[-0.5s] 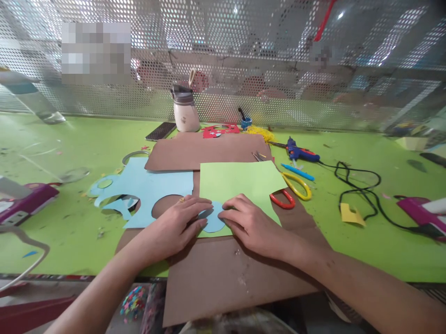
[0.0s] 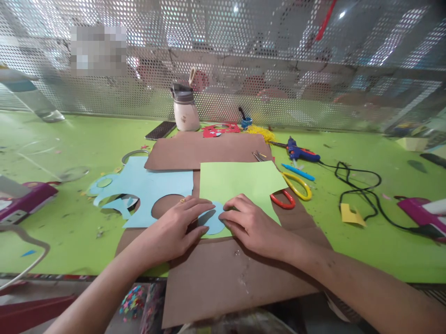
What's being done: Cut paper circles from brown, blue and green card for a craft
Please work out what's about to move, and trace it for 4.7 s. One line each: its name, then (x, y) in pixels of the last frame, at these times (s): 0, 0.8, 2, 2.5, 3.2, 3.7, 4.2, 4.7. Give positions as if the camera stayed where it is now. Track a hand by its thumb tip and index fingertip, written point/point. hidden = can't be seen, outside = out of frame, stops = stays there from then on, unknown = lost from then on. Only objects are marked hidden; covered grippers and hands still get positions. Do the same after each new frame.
left hand: (205, 225)/(218, 210) (205, 222)/(219, 213) (189, 205)/(201, 200) (197, 227)/(202, 223) (195, 227)/(202, 222) (196, 228)/(204, 224) stops
right hand: (227, 221)/(219, 223) (226, 228)/(220, 230) (226, 230)/(217, 229) stops

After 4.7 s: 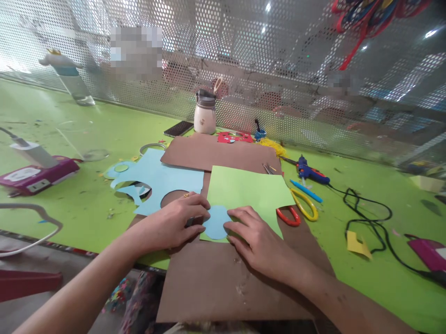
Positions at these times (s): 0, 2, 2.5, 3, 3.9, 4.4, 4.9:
left hand: (204, 226)/(210, 224) (219, 227)/(214, 231) unknown
right hand: (232, 235)/(223, 231) (292, 190)/(292, 192) (307, 185)/(307, 183) (298, 188)/(299, 184) (238, 226)/(237, 228) (232, 233)/(231, 237) (232, 232)/(231, 236)

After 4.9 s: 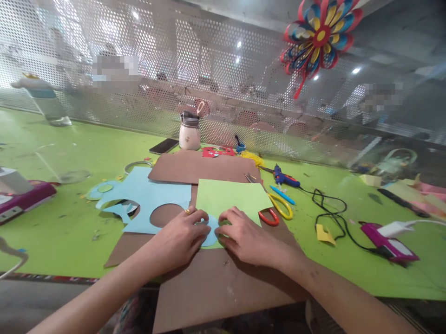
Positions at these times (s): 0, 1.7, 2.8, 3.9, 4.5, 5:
blue marker pen: (283, 196) (283, 196) (283, 196) (282, 191) (284, 182) (213, 193)
left hand: (205, 233)/(211, 238) (204, 230)/(205, 242) (204, 231)/(209, 240) (204, 229)/(207, 239) (202, 238)/(203, 246) (205, 252)/(214, 242)
right hand: (221, 238)/(220, 242) (272, 186)/(273, 185) (233, 235)/(218, 238) (276, 187)/(276, 187) (283, 183)/(283, 183) (235, 219)/(222, 208)

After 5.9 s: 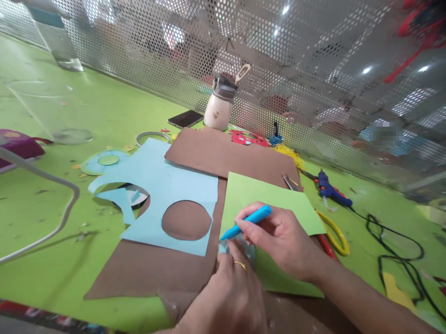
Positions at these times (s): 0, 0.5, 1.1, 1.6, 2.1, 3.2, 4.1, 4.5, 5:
blue marker pen: (246, 223) (243, 225) (244, 219) (244, 220) (248, 214) (266, 214) (279, 221) (285, 227) (292, 237)
left hand: (251, 286)/(250, 257) (260, 288)/(245, 261) (258, 288)/(248, 260) (259, 290)/(248, 261) (255, 288)/(250, 258) (252, 290)/(251, 257) (248, 292)/(248, 262) (248, 289)/(248, 263) (246, 291)/(249, 267)
right hand: (239, 224)/(237, 230) (237, 226)/(236, 235) (238, 218)/(237, 227) (239, 220)/(239, 228) (243, 213)/(242, 220) (261, 212)/(258, 219) (273, 218)/(270, 224) (279, 223)/(276, 232) (285, 234)/(281, 242)

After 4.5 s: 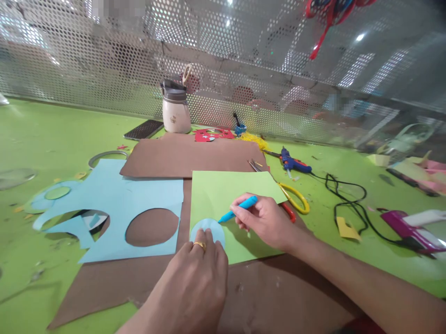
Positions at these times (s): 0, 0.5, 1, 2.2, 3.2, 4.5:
blue marker pen: (238, 209) (243, 215) (248, 222) (254, 251) (246, 277) (229, 277)
left hand: (217, 272)/(220, 250) (215, 274)/(219, 253) (219, 267)/(220, 258) (199, 261)/(211, 260) (196, 256)/(203, 263) (194, 253)/(203, 260)
right hand: (233, 208)/(235, 216) (238, 215)/(239, 223) (242, 223)/(240, 229) (250, 253)/(251, 258) (236, 278)/(235, 283) (218, 284)/(218, 289)

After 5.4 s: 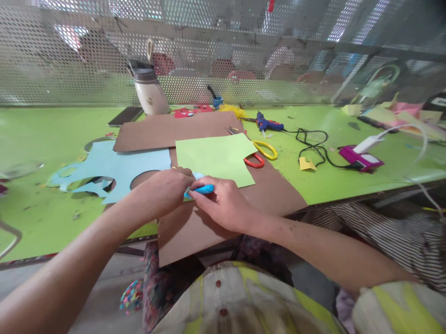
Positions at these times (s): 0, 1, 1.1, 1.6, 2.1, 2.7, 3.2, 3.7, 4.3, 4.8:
blue marker pen: (200, 191) (200, 179) (196, 181) (190, 185) (189, 191) (189, 189) (188, 189) (189, 190) (195, 191) (201, 196)
left hand: (182, 189)/(192, 194) (177, 191)/(197, 180) (177, 192)/(194, 183) (178, 194)/(186, 192) (176, 197)/(184, 193) (178, 196)/(186, 193) (177, 196)/(185, 193) (178, 196)/(184, 194) (178, 196)/(185, 193) (177, 198)/(188, 191)
right hand: (191, 194)/(191, 196) (191, 186)/(191, 188) (187, 188)/(186, 189) (180, 191)/(178, 191) (181, 194)/(179, 193) (181, 194)/(178, 194) (180, 194)/(178, 195) (182, 194)/(180, 196) (185, 197)/(185, 200) (193, 199)/(193, 202)

